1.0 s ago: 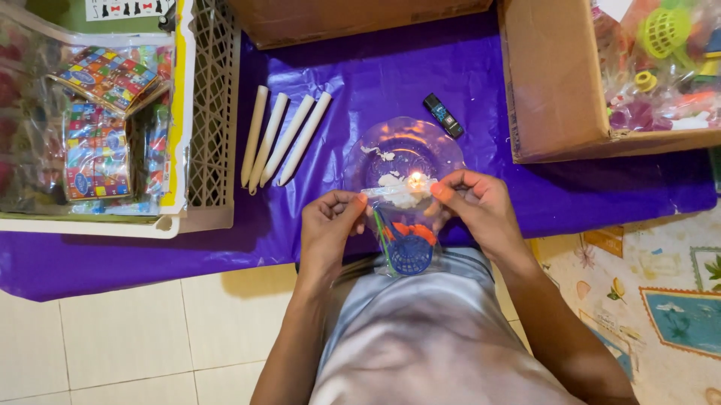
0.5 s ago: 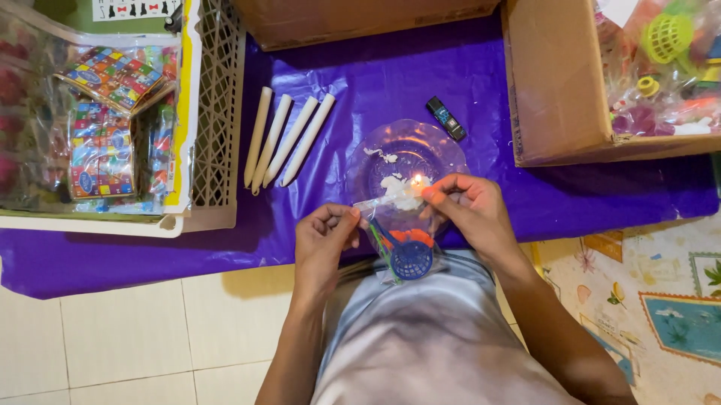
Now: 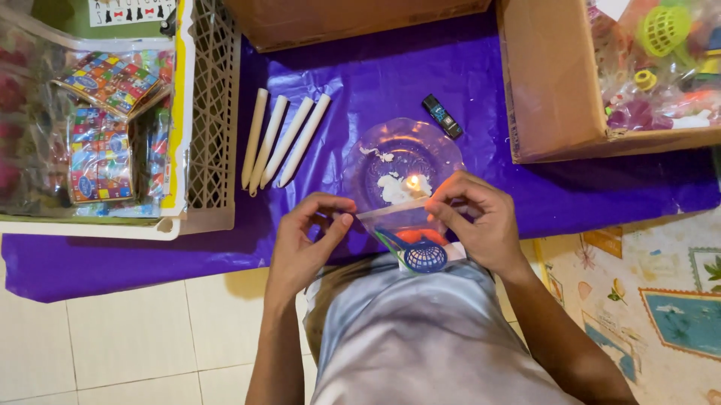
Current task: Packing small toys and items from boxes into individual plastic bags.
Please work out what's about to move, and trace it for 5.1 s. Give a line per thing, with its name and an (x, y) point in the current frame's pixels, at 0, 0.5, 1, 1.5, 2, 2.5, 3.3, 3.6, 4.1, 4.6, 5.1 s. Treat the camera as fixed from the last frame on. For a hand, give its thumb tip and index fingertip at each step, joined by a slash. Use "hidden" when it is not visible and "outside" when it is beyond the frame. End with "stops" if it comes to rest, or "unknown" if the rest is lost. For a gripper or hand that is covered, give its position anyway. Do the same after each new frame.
clear plastic bag with blue and orange toy: (411, 235) (418, 239) (420, 239) (420, 240) (427, 234) (438, 230) (450, 227) (443, 230) (432, 232) (434, 233) (445, 224)
left hand: (353, 217)/(354, 205) (408, 226)/(405, 220) (409, 223)/(409, 221) (404, 229)/(398, 228) (401, 220)/(396, 208) (401, 211)/(402, 213) (414, 194)/(411, 198) (406, 203)/(404, 200) (396, 215)/(395, 213) (397, 216)/(396, 220) (404, 203)/(405, 198)
right hand: (426, 203)/(429, 207) (413, 226)/(415, 223) (421, 221)/(419, 223) (422, 220)/(422, 223) (441, 206)/(441, 215) (468, 189)/(466, 195) (483, 183)/(481, 187) (474, 191)/(471, 194) (468, 200)/(468, 204) (463, 202)/(465, 206) (475, 185)/(474, 190)

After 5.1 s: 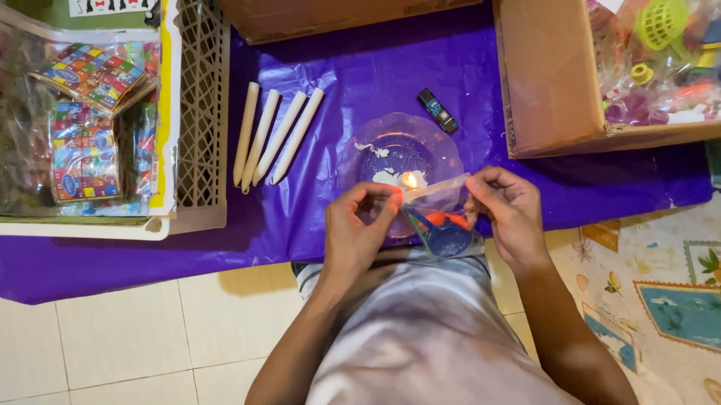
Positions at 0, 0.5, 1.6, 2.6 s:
left hand: (398, 200)/(399, 195) (400, 196)/(397, 195) (396, 192)/(393, 192) (385, 187)/(382, 186)

